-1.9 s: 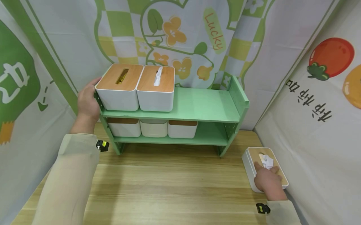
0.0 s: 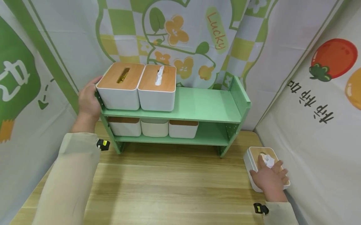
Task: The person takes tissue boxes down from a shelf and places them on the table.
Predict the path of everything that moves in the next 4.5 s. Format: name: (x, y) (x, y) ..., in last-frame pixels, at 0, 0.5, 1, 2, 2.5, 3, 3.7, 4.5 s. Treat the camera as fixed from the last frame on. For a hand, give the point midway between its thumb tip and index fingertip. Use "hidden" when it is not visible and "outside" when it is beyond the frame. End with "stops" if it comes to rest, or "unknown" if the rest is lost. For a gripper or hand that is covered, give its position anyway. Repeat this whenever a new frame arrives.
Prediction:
white tissue box with orange wooden lid and protruding tissue: (158, 88) (158, 88) (158, 88) (158, 88) (158, 88) (157, 87) (161, 90) (166, 92)
right hand: (249, 161) (233, 151) (215, 139) (177, 110) (163, 102) (162, 100) (159, 100) (159, 103)

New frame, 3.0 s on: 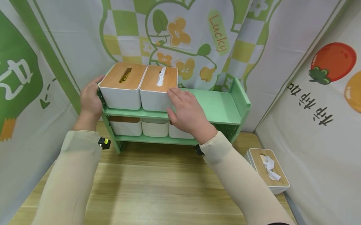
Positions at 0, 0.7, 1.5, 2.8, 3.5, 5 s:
white tissue box with orange wooden lid and protruding tissue: (159, 88) (163, 91) (168, 93) (183, 96) (190, 98) (205, 103)
right hand: (164, 100) (161, 101) (161, 103) (170, 104) (176, 105) (190, 108)

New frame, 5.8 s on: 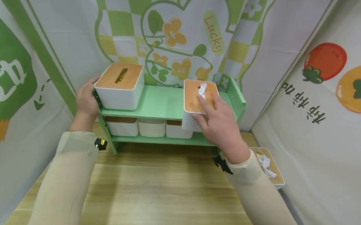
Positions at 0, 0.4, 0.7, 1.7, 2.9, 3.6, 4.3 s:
white tissue box with orange wooden lid and protruding tissue: (201, 104) (201, 105) (201, 105) (203, 108) (205, 112) (204, 118) (195, 136)
right hand: (191, 106) (212, 101) (213, 107) (214, 106) (211, 106) (211, 112) (203, 126)

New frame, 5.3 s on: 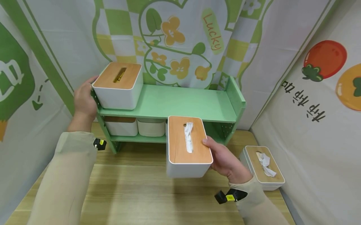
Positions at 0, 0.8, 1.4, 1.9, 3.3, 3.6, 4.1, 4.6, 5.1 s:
white tissue box with orange wooden lid and protruding tissue: (189, 146) (186, 156) (186, 160) (184, 164) (184, 171) (188, 172) (187, 172) (188, 172) (197, 172)
right hand: (195, 136) (191, 146) (192, 150) (190, 154) (190, 163) (194, 164) (185, 161) (174, 175) (180, 174)

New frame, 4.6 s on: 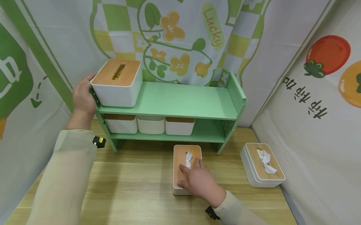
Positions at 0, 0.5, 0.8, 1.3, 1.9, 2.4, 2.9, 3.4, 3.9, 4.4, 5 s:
white tissue box with orange wooden lid and protruding tissue: (188, 169) (198, 170) (203, 170) (214, 171) (229, 169) (236, 170) (239, 170) (240, 169) (240, 169) (241, 164) (241, 164)
right hand: (174, 173) (180, 171) (185, 174) (198, 176) (212, 174) (218, 172) (221, 172) (221, 171) (221, 172) (216, 157) (180, 134)

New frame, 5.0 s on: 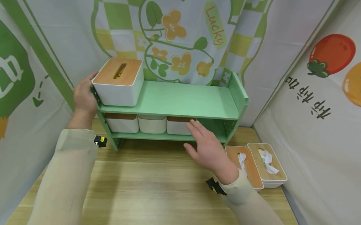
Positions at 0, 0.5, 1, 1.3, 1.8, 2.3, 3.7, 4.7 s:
white tissue box with wooden lid and yellow slot: (118, 81) (118, 81) (118, 81) (118, 81) (119, 83) (122, 85) (145, 87) (170, 89)
right hand: (181, 134) (154, 117) (134, 101) (121, 97) (120, 93) (120, 93) (140, 97) (166, 98)

